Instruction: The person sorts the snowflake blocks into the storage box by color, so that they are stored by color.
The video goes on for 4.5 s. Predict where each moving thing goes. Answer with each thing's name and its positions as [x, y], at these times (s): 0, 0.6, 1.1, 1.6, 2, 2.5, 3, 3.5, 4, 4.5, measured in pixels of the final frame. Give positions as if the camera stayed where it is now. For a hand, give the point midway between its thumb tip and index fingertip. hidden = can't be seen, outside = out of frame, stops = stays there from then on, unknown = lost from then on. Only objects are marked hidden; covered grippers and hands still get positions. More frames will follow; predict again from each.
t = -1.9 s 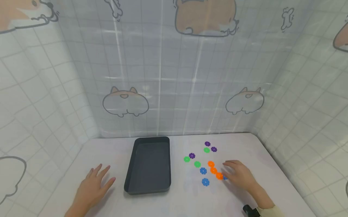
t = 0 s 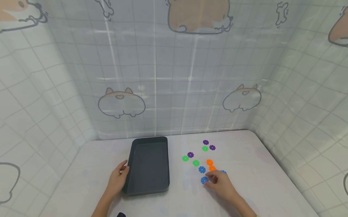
blue snowflake block: [204, 180] [204, 180] [204, 179] [187, 169] [173, 157] [156, 150] [148, 146] [145, 145] [145, 145] [142, 147]
right hand: [200, 182] [199, 182] [198, 182] [184, 168] [169, 157] [152, 149] [143, 144] [141, 144] [140, 144] [138, 146]

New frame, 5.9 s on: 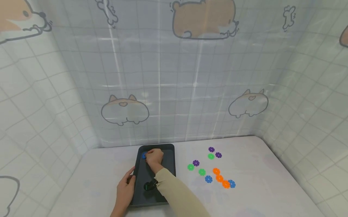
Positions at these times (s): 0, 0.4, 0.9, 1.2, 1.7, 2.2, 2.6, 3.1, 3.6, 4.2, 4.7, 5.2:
right hand: [140, 155] [141, 155] [140, 155] [140, 153] [144, 151] [177, 157] [199, 166] [220, 174] [228, 182] [227, 185] [227, 186] [227, 184]

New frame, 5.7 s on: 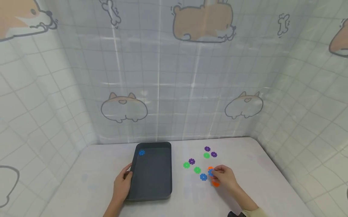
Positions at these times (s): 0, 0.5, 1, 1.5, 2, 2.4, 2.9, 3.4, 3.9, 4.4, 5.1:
blue snowflake block: [211, 172] [193, 168] [179, 167] [168, 166] [160, 162] [153, 157] [147, 151] stops
right hand: [209, 173] [191, 168] [176, 167] [165, 165] [157, 161] [149, 156] [143, 151] [145, 149] [144, 151] stops

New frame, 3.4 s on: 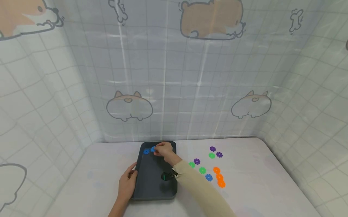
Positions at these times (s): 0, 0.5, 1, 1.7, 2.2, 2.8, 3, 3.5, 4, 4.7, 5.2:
right hand: [149, 148] [149, 150] [150, 151] [149, 151] [149, 151] [149, 152] [149, 152] [149, 151] [152, 149] [182, 156] [199, 165]

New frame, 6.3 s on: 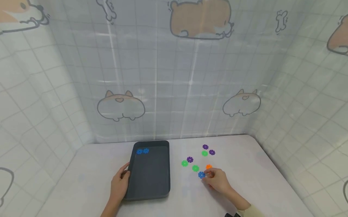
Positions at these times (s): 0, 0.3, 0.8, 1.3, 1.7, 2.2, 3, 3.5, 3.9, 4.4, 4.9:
blue snowflake block: [202, 175] [202, 175] [202, 175] [201, 174] [201, 174] [199, 175] [183, 173] [173, 169] [166, 166] [158, 162] [155, 157]
right hand: [199, 178] [199, 177] [198, 177] [198, 177] [197, 177] [195, 176] [178, 172] [168, 168] [162, 165] [154, 161] [151, 155]

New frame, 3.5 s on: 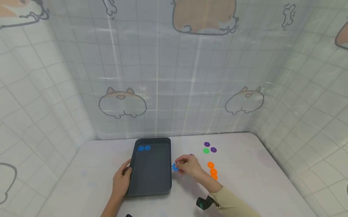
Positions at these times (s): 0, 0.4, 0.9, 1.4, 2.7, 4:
blue snowflake block: [175, 167] [168, 164] [159, 159] [157, 155] [153, 149] [153, 147]
right hand: [170, 166] [164, 162] [156, 158] [153, 153] [149, 147] [149, 146]

